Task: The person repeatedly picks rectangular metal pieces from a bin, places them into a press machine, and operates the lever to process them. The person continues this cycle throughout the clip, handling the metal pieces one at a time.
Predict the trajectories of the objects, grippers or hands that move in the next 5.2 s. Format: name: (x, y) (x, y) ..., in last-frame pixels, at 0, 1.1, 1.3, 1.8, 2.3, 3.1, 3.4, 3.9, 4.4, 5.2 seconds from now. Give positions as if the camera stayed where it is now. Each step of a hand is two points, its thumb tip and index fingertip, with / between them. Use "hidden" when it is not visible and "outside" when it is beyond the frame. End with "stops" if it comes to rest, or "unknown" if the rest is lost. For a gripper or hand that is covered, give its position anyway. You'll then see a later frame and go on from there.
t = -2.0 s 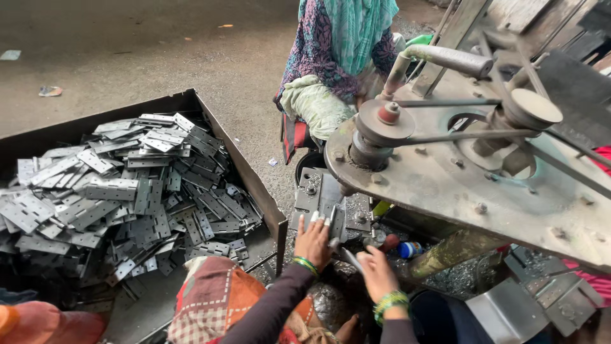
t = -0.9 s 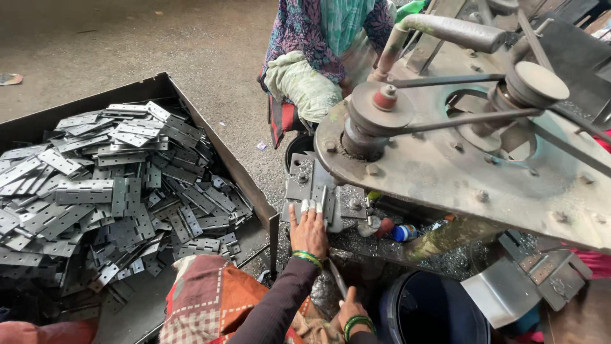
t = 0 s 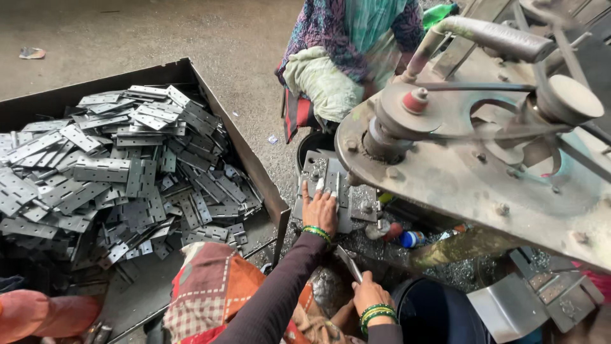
steel hinge with holes: (331, 189) (340, 185) (340, 179) (336, 184) (332, 192) (342, 253) (345, 264) (334, 233) (333, 227) (326, 229)
metal lever handle: (350, 266) (356, 265) (356, 265) (354, 274) (345, 289) (357, 316) (358, 313) (352, 301) (352, 298) (341, 316)
left hand: (327, 207)/(331, 204) (336, 199)/(343, 195) (337, 191)/(341, 193) (332, 202)/(336, 195) (337, 203)/(338, 183) (340, 257)/(336, 245) (360, 288)/(348, 269) (335, 250)/(333, 227) (334, 247)/(331, 231) (324, 247)/(324, 234)
right hand: (351, 291)/(363, 277) (359, 282)/(368, 278) (359, 286)/(369, 282) (356, 293)/(366, 289) (348, 317)/(362, 294) (361, 336)/(371, 333) (362, 330)/(372, 325) (355, 321)/(367, 316) (352, 323)/(363, 320) outside/(356, 324)

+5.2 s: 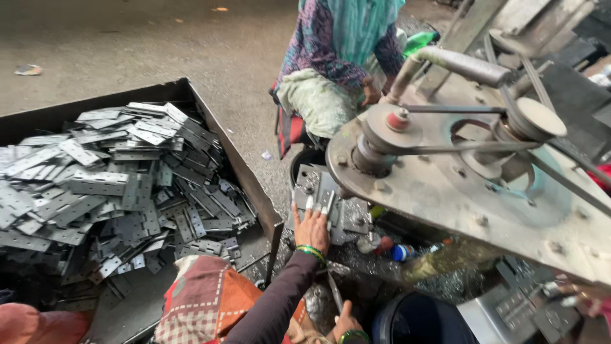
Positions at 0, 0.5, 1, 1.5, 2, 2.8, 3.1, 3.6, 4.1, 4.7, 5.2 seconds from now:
steel hinge with holes: (323, 205) (319, 199) (315, 187) (316, 183) (316, 192) (155, 218) stops
steel hinge with holes: hidden hidden hidden hidden hidden hidden hidden (194, 214) (271, 225) (280, 238) (274, 236)
metal lever handle: (335, 291) (332, 292) (334, 275) (336, 273) (333, 287) (331, 266) (323, 256) (326, 271) (324, 283) (322, 291) (315, 286)
left hand: (320, 224)/(321, 214) (315, 216)/(321, 211) (315, 206)/(321, 204) (315, 198)/(320, 199) (316, 216)/(319, 209) (215, 219)/(213, 203) (204, 191)/(206, 185) (206, 211)/(207, 203) (261, 232)/(265, 217) (274, 230)/(286, 230) (271, 233)/(279, 221)
right hand: (334, 323)/(348, 298) (339, 305)/(352, 293) (335, 299)/(347, 293) (336, 294)/(347, 289) (334, 305)/(344, 294) (327, 274)/(333, 264) (320, 263)/(326, 256) (325, 285)/(334, 274) (326, 300)/(335, 293) (314, 306)/(333, 292) (282, 234)/(288, 234)

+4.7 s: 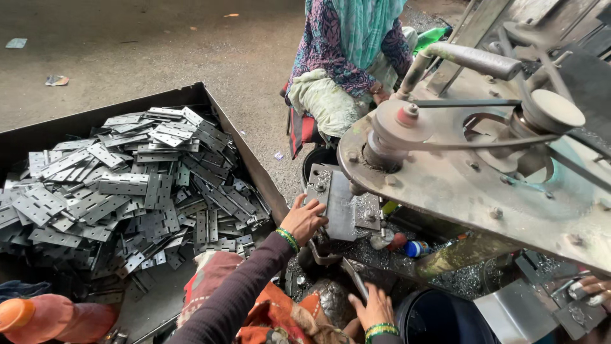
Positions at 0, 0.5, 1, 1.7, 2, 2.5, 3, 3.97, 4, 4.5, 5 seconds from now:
steel hinge with holes: (320, 231) (316, 229) (311, 245) (331, 222) (335, 216) (331, 209) (325, 206) (329, 192) (329, 192) (329, 186) (322, 188)
metal lever handle: (356, 279) (352, 273) (347, 265) (343, 265) (351, 269) (345, 276) (338, 277) (345, 269) (344, 273) (347, 266) (342, 272)
left hand: (314, 224)/(325, 224) (314, 226)/(321, 216) (310, 258)/(309, 249) (336, 244)/(330, 219) (340, 234)/(331, 213) (337, 225)/(333, 209) (324, 222)/(324, 203) (323, 208)/(328, 199) (323, 208)/(328, 198) (325, 202)/(330, 198) (319, 205)/(327, 200)
right hand: (350, 292)/(366, 280) (323, 227)/(328, 228) (323, 263)/(325, 261) (347, 248)/(350, 254) (358, 285)/(368, 287) (347, 294)/(359, 287) (342, 292)/(353, 280) (346, 294)/(357, 287) (345, 297)/(357, 288) (346, 290)/(356, 285) (345, 294)/(355, 290)

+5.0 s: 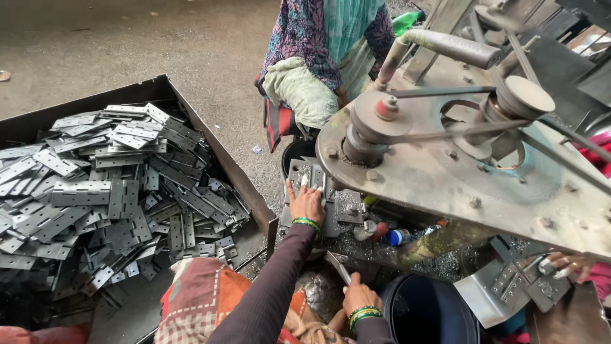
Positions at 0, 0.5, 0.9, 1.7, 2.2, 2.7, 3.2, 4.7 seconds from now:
steel hinge with holes: (314, 183) (309, 177) (328, 248) (328, 235) (326, 213) (320, 217) (317, 225) (314, 217)
metal lever handle: (339, 269) (335, 279) (347, 287) (348, 287) (342, 285) (341, 280) (338, 280) (334, 294)
left hand: (312, 202)/(320, 195) (318, 195)/(321, 175) (332, 267)/(327, 241) (341, 255)/(330, 231) (338, 233)/(327, 206) (317, 242)/(319, 226) (323, 246)/(318, 225) (312, 231)/(317, 221)
right hand: (343, 291)/(353, 285) (339, 303)/(350, 286) (349, 301)/(359, 297) (354, 302)/(363, 296) (351, 302)/(361, 290) (347, 304)/(357, 298) (342, 303)/(353, 297) (338, 316)/(347, 306)

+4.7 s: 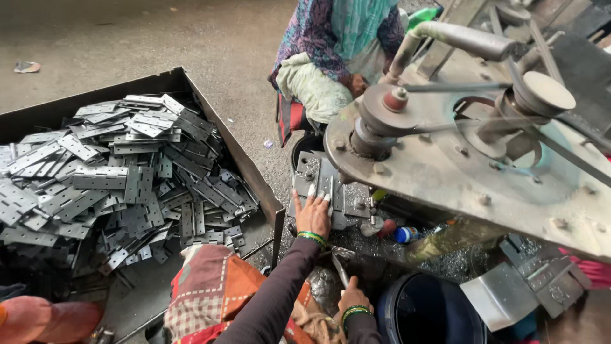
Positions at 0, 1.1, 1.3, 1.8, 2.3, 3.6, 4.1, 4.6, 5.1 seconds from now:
steel hinge with holes: (325, 194) (321, 173) (321, 175) (319, 169) (314, 184) hidden hidden hidden hidden
steel hinge with holes: hidden hidden hidden hidden hidden hidden hidden (204, 205) (290, 197)
metal lever handle: (341, 270) (336, 269) (336, 271) (335, 269) (342, 274) (317, 256) (314, 269) (315, 273) (320, 269)
left hand: (322, 207)/(327, 199) (319, 193)/(324, 190) (315, 196)/(321, 194) (323, 185)/(324, 184) (332, 204)/(322, 180) unknown
right hand: (344, 291)/(353, 283) (340, 279)/(350, 275) (339, 278)/(349, 274) (336, 281)/(346, 273) (341, 289)/(352, 279) (319, 266)/(328, 259) (315, 272)/(324, 264) (317, 288)/(325, 280) (318, 288)/(330, 275)

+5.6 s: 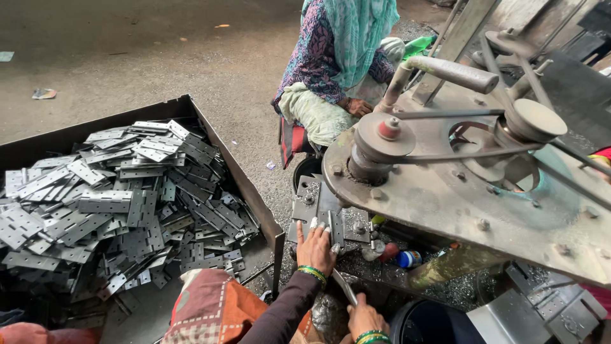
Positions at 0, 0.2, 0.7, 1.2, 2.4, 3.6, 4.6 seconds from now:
steel hinge with holes: (326, 227) (321, 227) (324, 219) (321, 221) (318, 230) (321, 212) (317, 209)
metal lever handle: (344, 286) (339, 304) (340, 300) (341, 293) (339, 300) (340, 294) (334, 305)
left hand: (330, 250)/(327, 229) (323, 245)/(322, 227) (320, 237)/(326, 223) (316, 239)/(321, 234) (316, 248)/(315, 241) (321, 232)/(322, 216) (313, 228)/(319, 214)
right hand: (347, 308)/(358, 299) (339, 327)/(356, 306) (342, 323)/(356, 307) (342, 318)/(354, 311) (342, 322)/(353, 317) (341, 316)/(351, 305) (334, 334)/(347, 317)

